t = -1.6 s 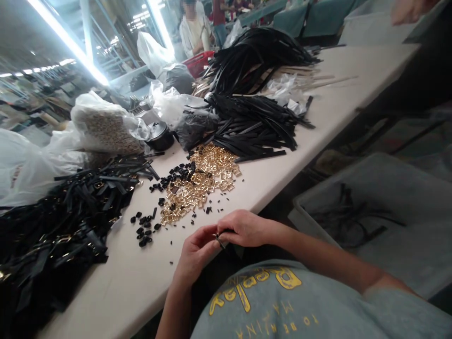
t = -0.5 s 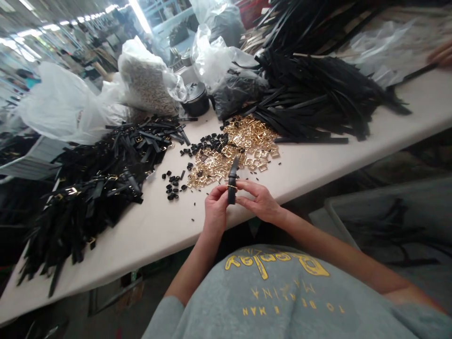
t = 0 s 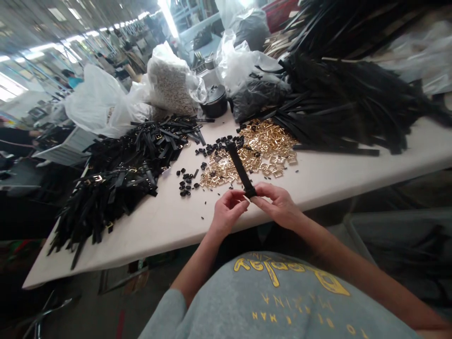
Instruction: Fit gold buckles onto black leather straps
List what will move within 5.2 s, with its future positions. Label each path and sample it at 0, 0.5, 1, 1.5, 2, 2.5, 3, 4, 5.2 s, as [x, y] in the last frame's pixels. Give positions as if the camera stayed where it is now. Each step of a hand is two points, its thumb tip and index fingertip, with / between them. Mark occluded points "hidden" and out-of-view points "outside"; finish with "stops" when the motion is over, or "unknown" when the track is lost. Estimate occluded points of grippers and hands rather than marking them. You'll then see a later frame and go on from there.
black leather strap with gold buckle: [242, 172] [228, 194] [223, 212] [231, 187] [237, 180] [242, 181] [238, 185] [246, 189] [249, 190]
small black keeper loop: hidden hidden hidden [195, 185] [211, 186] [240, 202] [246, 202] [256, 205] [252, 202]
left hand: [249, 200]/[245, 194] [247, 213]/[247, 203] [247, 222]/[246, 212] [194, 187]/[196, 184] [212, 187]/[211, 183] [243, 202]/[238, 197] [247, 203]/[239, 199] [255, 211]/[253, 204] [252, 204]/[247, 199]
right hand: [249, 198]/[247, 200] [249, 213]/[252, 219] [246, 217]/[250, 220] [252, 197]/[254, 204] [251, 196]/[252, 201] [252, 202]/[254, 204] [254, 206]/[256, 210] [259, 206]/[262, 210] [258, 207]/[262, 211]

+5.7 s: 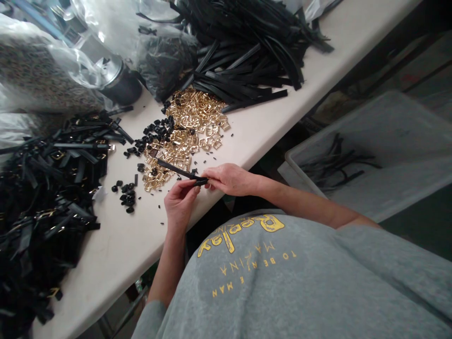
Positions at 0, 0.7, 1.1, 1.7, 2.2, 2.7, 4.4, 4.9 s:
black leather strap with gold buckle: [182, 172] [184, 172] [181, 183] [184, 179] [183, 182] [111, 206] [102, 206] [102, 206]
left hand: [200, 187]/[195, 182] [190, 182]/[188, 180] [197, 181]/[194, 179] [195, 184]/[199, 176] [187, 181]/[193, 176] [113, 200]/[109, 200] unknown
right hand: [207, 183]/[204, 186] [207, 180]/[207, 183] [208, 180]/[209, 184] [204, 185]/[205, 185] [193, 182]/[194, 180] [194, 187]/[196, 181] [240, 91]/[244, 89] [232, 89]/[230, 90]

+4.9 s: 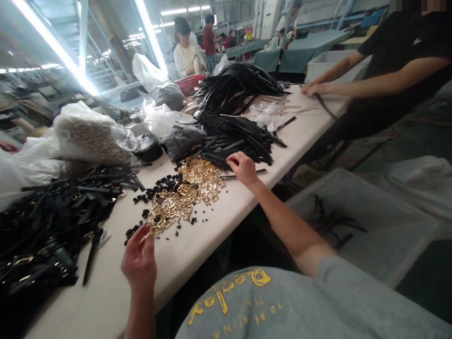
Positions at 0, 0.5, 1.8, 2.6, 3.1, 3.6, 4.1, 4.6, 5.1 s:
black leather strap: [230, 173] [189, 232] [196, 242] [193, 242] [192, 239] [202, 224] stops
right hand: [227, 163]/[226, 163] [203, 226]/[203, 224] [197, 242]/[197, 243] [183, 249]/[183, 242] [187, 241]/[189, 245] [198, 226]/[201, 229] [200, 225]/[202, 227] [194, 227]/[197, 229] [197, 225]/[199, 225]

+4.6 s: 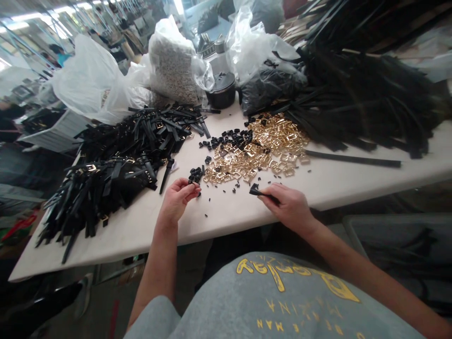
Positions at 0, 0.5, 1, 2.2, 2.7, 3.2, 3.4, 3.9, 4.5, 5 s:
black leather strap: [266, 196] [266, 195] [266, 195] [264, 203] [258, 217] [250, 218] [247, 219] [258, 195] stops
small black keeper loop: hidden [192, 177] [185, 176] [239, 200] [253, 215] [243, 217] hidden hidden hidden hidden
left hand: [195, 185]/[188, 185] [198, 178]/[197, 175] [193, 174]/[193, 175] [239, 198]/[235, 193] [254, 218]/[247, 211] [250, 223]/[248, 222] [237, 220]/[238, 221] [207, 183]/[207, 179] [208, 180]/[207, 176] [214, 177]/[211, 175]
right hand: [261, 195]/[262, 198] [262, 194]/[263, 195] [262, 194]/[262, 196] [257, 201]/[257, 203] [259, 218]/[259, 219] [249, 222]/[247, 216] [249, 222]/[252, 226] [260, 200]/[260, 206] [260, 201]/[260, 207] [260, 198]/[259, 202]

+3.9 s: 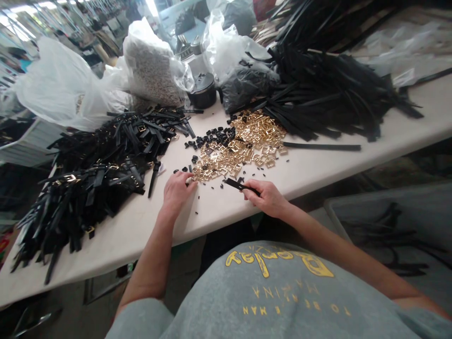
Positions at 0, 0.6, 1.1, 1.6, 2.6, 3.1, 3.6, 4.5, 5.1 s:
black leather strap: [243, 187] [243, 188] [243, 185] [244, 182] [248, 194] [245, 198] [244, 196] [237, 195] [238, 197]
gold buckle: hidden [195, 174] [198, 172] [226, 180] [235, 185] [240, 196] [240, 194] [235, 196] [238, 197]
left hand: [195, 182]/[194, 178] [196, 178]/[194, 175] [201, 174]/[198, 173] [225, 181]/[220, 176] [236, 182]/[232, 179] [242, 195]/[237, 187] [241, 198]/[234, 194] stops
right hand: [245, 191]/[246, 197] [245, 192]/[246, 198] [245, 190]/[244, 194] [243, 187]/[242, 192] [246, 197]/[243, 200] [242, 205]/[242, 211] [239, 200]/[244, 208] [239, 199]/[244, 205] [242, 202]/[247, 207]

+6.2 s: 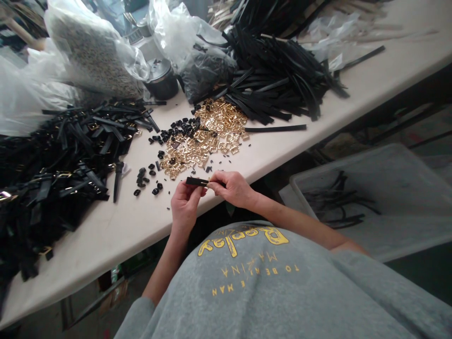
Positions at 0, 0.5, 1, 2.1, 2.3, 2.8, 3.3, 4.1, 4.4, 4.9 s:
black leather strap: [200, 183] [213, 196] [204, 191] [185, 151] [184, 152] [182, 160] [183, 158] [192, 163] [198, 162] [195, 156]
small black keeper loop: hidden hidden hidden hidden hidden [158, 186] [188, 181] [200, 178] [207, 176] [213, 175]
left hand: [203, 187]/[198, 183] [210, 196]/[208, 185] [207, 190]/[202, 188] [202, 181]/[204, 181] [172, 188]/[172, 187] [158, 187]/[159, 184] [189, 180]/[187, 177] [199, 177]/[195, 175] [208, 179]/[202, 175] [212, 178]/[212, 174]
right hand: [208, 185]/[212, 189] [209, 192]/[212, 195] [208, 184]/[214, 186] [194, 174]/[194, 178] [195, 176]/[196, 179] [193, 182]/[199, 185] [195, 182]/[199, 185] [207, 181]/[210, 185] [210, 180]/[212, 184] [215, 180]/[213, 182]

